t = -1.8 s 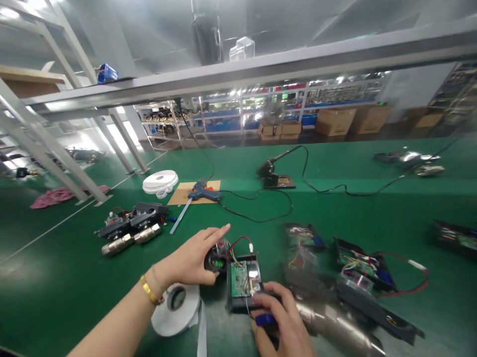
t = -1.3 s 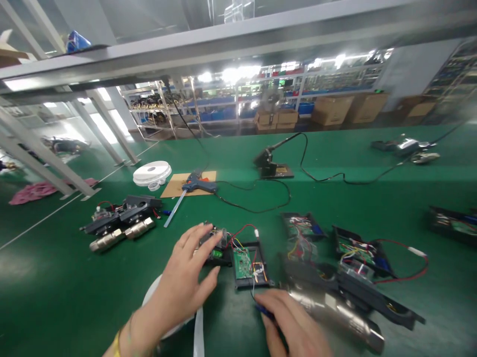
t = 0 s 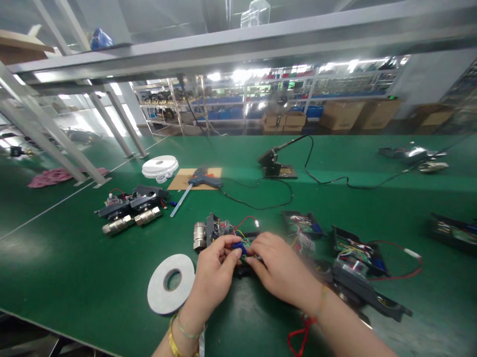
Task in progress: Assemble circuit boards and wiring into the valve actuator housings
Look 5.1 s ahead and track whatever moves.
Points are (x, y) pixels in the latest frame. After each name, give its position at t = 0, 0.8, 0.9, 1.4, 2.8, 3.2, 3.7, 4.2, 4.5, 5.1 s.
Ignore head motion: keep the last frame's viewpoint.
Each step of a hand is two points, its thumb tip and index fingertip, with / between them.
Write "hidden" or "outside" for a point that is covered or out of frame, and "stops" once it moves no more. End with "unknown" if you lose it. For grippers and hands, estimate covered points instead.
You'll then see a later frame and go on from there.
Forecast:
roll of white double-sided tape: (171, 284) (171, 284) (171, 284) (167, 282) (220, 247) (223, 248) (220, 247) (219, 257) (168, 267) (160, 277)
left hand: (239, 249)/(241, 241) (238, 248)/(237, 241) (239, 247)/(238, 241) (202, 273)/(180, 262) (228, 263)/(229, 241) (227, 264)/(232, 241) (227, 262)/(231, 239) (237, 270)/(237, 248) (186, 278)/(184, 257) (237, 276)/(240, 258)
right hand: (248, 258)/(248, 261) (245, 253)/(248, 261) (244, 253)/(243, 250) (236, 265)/(233, 265) (253, 266)/(247, 258) (250, 266)/(243, 260) (247, 263)/(238, 258) (249, 255)/(245, 257) (256, 249)/(249, 248) (253, 260)/(241, 255)

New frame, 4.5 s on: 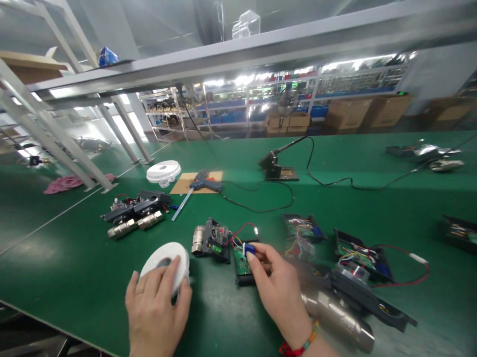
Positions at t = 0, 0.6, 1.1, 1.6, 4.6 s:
roll of white double-sided tape: (165, 270) (158, 280) stops
left hand: (182, 281)/(181, 260) (235, 279)/(238, 261) (233, 279)/(237, 263) (234, 279)/(239, 270) (158, 204)/(147, 201)
right hand: (250, 252)/(245, 252) (247, 263)/(236, 259) (249, 274)/(238, 276) (253, 281)/(236, 274) (216, 259)/(208, 250)

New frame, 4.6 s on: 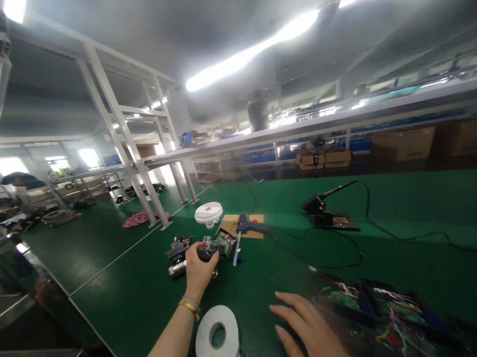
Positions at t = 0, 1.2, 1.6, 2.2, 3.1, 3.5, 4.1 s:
valve actuator with wired circuit board cover: (212, 251) (273, 320) (250, 320) (246, 317) (246, 323) stops
left hand: (213, 248)/(204, 243) (276, 349)/(257, 305) (228, 338)/(235, 289) outside (260, 349)/(255, 300) outside/(268, 340) outside/(265, 347)
right hand: (282, 324)/(271, 309) (281, 274)/(276, 262) (275, 299)/(271, 287) (268, 284)/(267, 274) (292, 347)/(287, 347) (277, 351)/outside (270, 347)/(256, 342)

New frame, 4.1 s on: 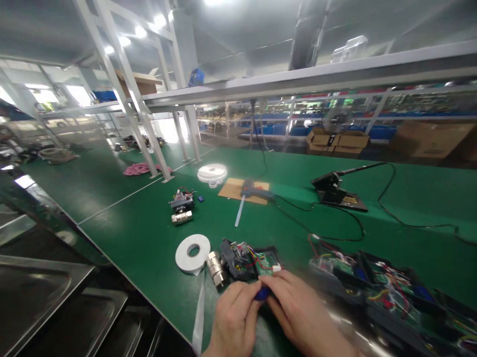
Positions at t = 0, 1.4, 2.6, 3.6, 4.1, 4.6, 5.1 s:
roll of white double-sided tape: (192, 253) (176, 271) (248, 282) (188, 269) stops
left hand: (256, 303)/(267, 292) (179, 287)/(177, 277) (264, 308)/(257, 285) (202, 273)/(190, 263) (263, 316)/(253, 272) (261, 313)/(250, 269) (259, 314)/(250, 271)
right hand: (270, 292)/(256, 286) (262, 294)/(255, 287) (287, 304)/(279, 300) (287, 290)/(279, 287) (287, 298)/(276, 297) (288, 310)/(275, 309) (283, 313)/(269, 314)

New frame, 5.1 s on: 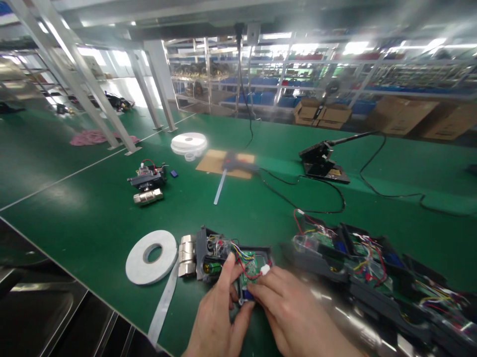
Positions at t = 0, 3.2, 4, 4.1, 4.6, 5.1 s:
valve actuator with wired circuit board cover: (148, 182) (149, 170) (202, 246) (209, 240) (216, 217) (204, 217)
left hand: (237, 299)/(227, 258) (150, 166)/(119, 147) (186, 295)/(155, 224) (197, 283)/(175, 222) (199, 241)/(210, 190) (186, 242)/(189, 222)
right hand: (263, 298)/(248, 300) (290, 241)/(274, 224) (231, 212)/(221, 193) (224, 208)/(222, 197) (230, 213)/(232, 203) (230, 217)/(230, 204)

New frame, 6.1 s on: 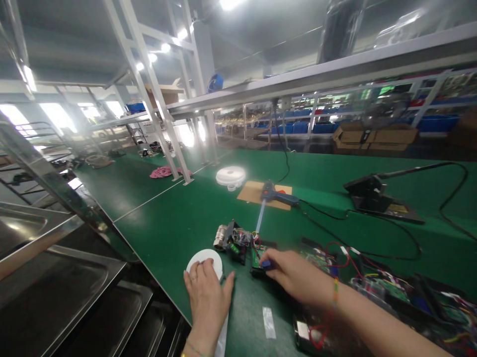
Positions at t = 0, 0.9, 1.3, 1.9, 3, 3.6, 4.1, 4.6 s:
roll of white double-sided tape: (204, 270) (243, 259) (244, 249) (250, 249) (196, 255) stops
left hand: (225, 271)/(212, 262) (248, 267)/(245, 247) (252, 261)/(250, 244) (261, 261)/(260, 244) (244, 269)/(240, 252) (258, 270)/(258, 252) (258, 267)/(263, 259) (254, 269)/(264, 272)
right hand: (270, 272)/(263, 271) (276, 260)/(270, 258) (274, 260)/(268, 257) (275, 260)/(268, 257) (272, 256)/(265, 254) (272, 263)/(269, 267) (270, 263)/(267, 265) (271, 259)/(267, 263)

